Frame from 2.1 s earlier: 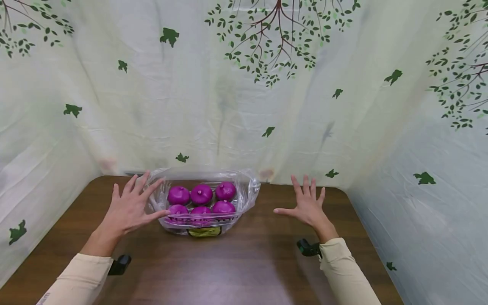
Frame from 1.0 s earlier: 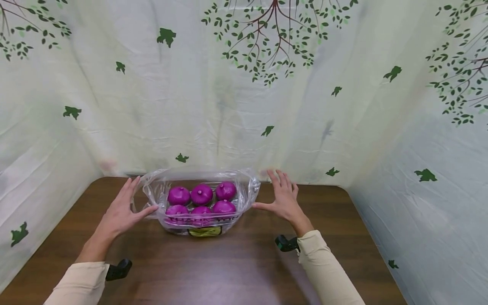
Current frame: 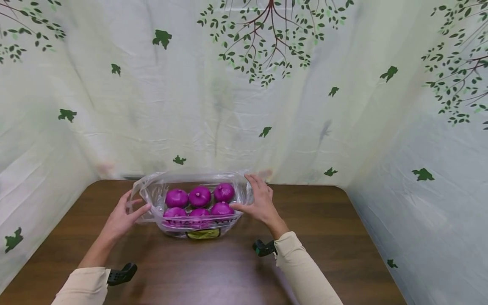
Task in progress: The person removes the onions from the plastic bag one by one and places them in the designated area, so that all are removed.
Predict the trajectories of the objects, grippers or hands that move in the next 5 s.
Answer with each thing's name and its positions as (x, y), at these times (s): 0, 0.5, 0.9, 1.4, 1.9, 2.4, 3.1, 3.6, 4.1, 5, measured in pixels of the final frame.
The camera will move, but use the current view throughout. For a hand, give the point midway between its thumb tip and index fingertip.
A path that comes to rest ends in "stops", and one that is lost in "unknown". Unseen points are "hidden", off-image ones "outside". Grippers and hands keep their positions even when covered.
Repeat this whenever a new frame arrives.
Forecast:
left hand: (134, 196) (137, 198) (140, 200) (143, 201) stops
right hand: (231, 190) (220, 194) (216, 196) (214, 196) (214, 197) (216, 201) (215, 205) (215, 207) (214, 209) (213, 212)

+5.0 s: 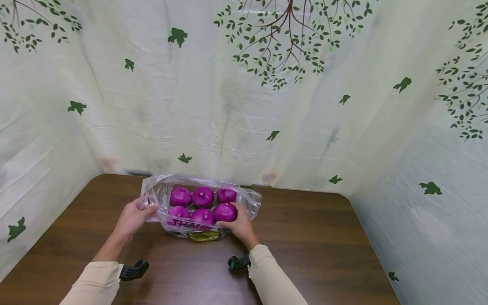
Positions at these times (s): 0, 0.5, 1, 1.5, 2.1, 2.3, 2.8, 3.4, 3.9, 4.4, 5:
purple onion: (225, 213) (226, 214) (229, 212) (231, 212) (235, 213) (237, 213) (247, 209) (257, 208) (263, 210) (269, 213) (278, 214)
right hand: (217, 212) (218, 212) (220, 210) (223, 211) (227, 212) (230, 212) (239, 209) (249, 207) (255, 209) (261, 212) (270, 212)

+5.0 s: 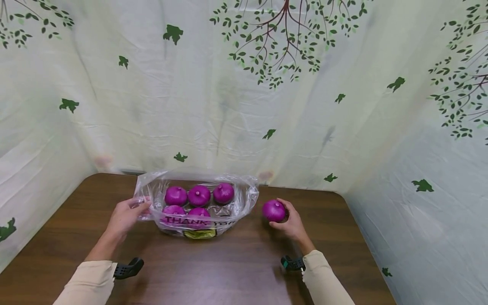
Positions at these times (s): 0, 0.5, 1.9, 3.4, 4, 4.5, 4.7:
right hand: (267, 211) (266, 212) (266, 218) (268, 216) (268, 209) (259, 200) (254, 199)

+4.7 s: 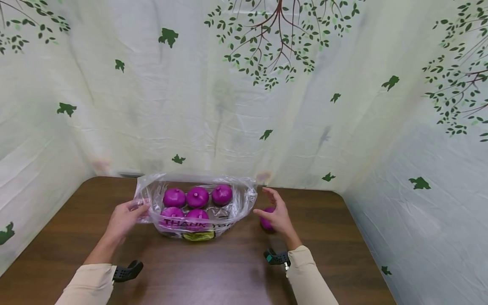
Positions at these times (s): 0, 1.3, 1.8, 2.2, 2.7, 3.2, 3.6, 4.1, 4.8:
right hand: (251, 199) (221, 200) (211, 202) (205, 204) (197, 210) (194, 213) (190, 214) (188, 215) (186, 220)

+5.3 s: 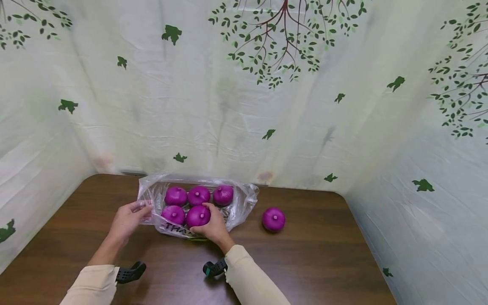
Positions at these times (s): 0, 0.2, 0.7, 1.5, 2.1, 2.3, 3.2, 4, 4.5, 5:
purple onion: (198, 217) (200, 215) (209, 209) (221, 207) (230, 206) (234, 205) (249, 203) (264, 203) (270, 206) (281, 206)
right hand: (190, 216) (192, 214) (200, 208) (212, 206) (222, 205) (226, 204) (243, 202) (257, 203) (265, 205) (275, 205)

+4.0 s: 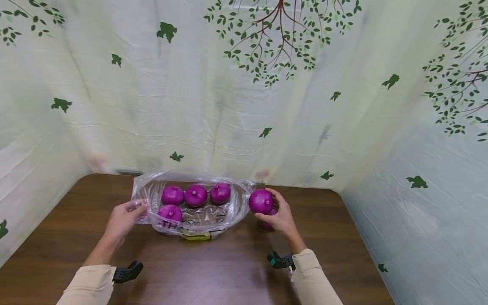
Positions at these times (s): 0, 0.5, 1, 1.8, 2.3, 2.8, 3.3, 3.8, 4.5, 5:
purple onion: (261, 202) (267, 204) (278, 204) (289, 207) (293, 209) (296, 211) (296, 213) (296, 215) (295, 220) (294, 220)
right hand: (254, 201) (261, 203) (272, 203) (281, 206) (286, 208) (289, 210) (288, 212) (288, 214) stops

